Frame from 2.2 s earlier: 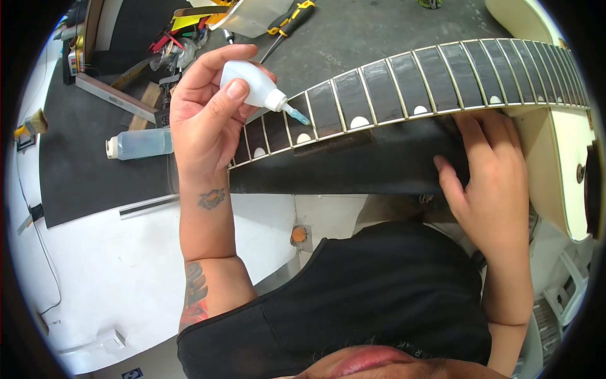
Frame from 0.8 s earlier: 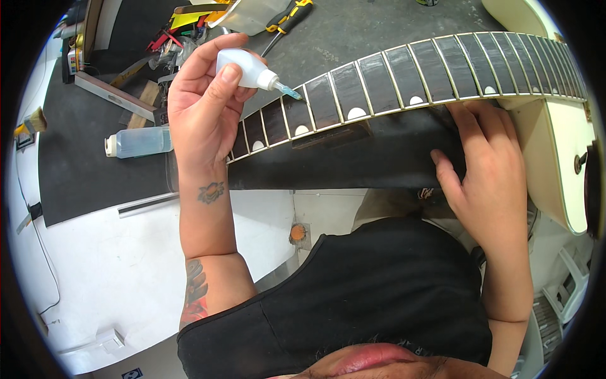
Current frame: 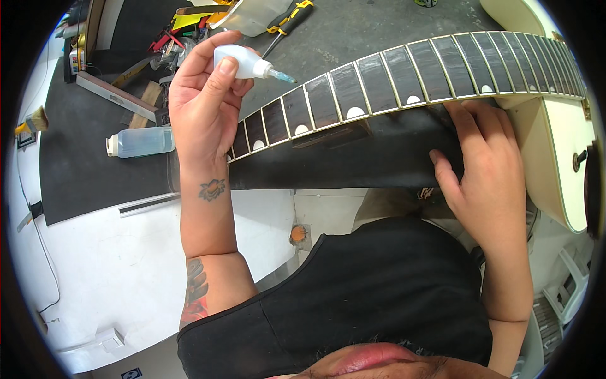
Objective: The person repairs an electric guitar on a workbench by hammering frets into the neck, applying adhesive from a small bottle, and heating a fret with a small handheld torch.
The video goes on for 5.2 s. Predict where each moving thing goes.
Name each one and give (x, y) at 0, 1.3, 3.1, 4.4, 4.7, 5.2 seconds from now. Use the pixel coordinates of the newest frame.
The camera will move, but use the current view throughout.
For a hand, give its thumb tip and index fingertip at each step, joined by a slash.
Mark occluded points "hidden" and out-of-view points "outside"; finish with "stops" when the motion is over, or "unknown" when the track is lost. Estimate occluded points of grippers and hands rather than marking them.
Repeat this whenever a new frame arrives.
small white glue bottle with blue nozzle: (241, 63) (251, 85) (251, 68) (188, 127) (183, 129) (182, 122)
left hand: (224, 61)/(233, 34) (237, 76)/(251, 53) (230, 55)/(236, 42) (190, 128)/(184, 124) (188, 130)/(184, 126) (184, 124)/(179, 123)

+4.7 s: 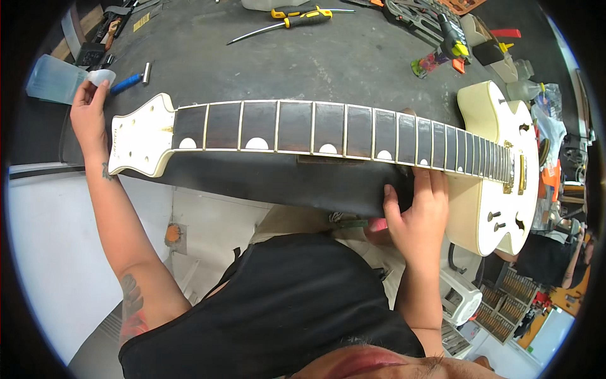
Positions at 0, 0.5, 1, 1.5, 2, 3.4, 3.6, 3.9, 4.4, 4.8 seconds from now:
small white glue bottle with blue nozzle: (101, 78) (104, 69) (134, 46) (68, 52) (246, 89) (264, 89) (264, 84) (262, 77) (248, 51) (276, 78)
left hand: (107, 81)/(103, 75) (106, 71)/(100, 68) (137, 53)/(133, 47) (65, 67)/(79, 46) (220, 100)/(246, 46) (242, 94)/(265, 55) (240, 86)/(263, 49) (246, 81)/(265, 45) (224, 60)/(241, 24) (258, 77)/(286, 45)

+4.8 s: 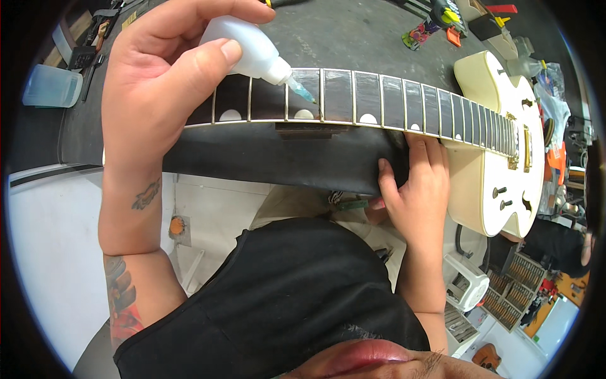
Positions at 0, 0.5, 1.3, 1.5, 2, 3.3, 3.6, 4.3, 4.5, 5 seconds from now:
small white glue bottle with blue nozzle: (246, 49) (251, 53) (245, 33) (247, 29) outside (91, 76) stops
left hand: (226, 49)/(256, 17) (234, 53)/(266, 21) (226, 36)/(250, 6) (231, 27)/(250, 0) (121, 16)/outside (92, 76)/(87, 74) stops

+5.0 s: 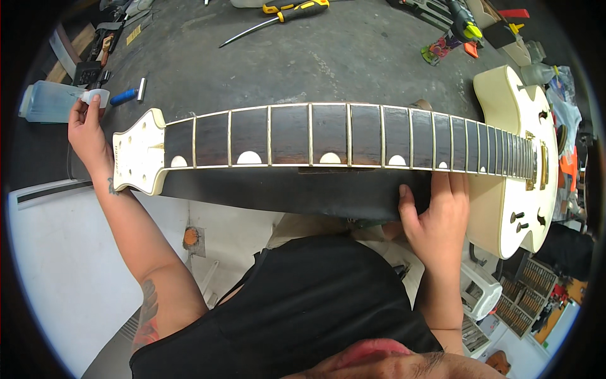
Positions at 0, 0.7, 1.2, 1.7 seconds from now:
small white glue bottle with blue nozzle: (96, 98) (109, 64) (163, 52) (163, 52)
dark wooden neck support block: (333, 171) (333, 171) (332, 158) (308, 161)
left hand: (96, 94)/(90, 94) (111, 63)/(110, 51) (125, 52)/(113, 31) (209, 169)/(193, 117)
right hand: (414, 190)/(431, 158) (386, 236)/(401, 197) (343, 219)/(378, 152) (306, 232)/(359, 141)

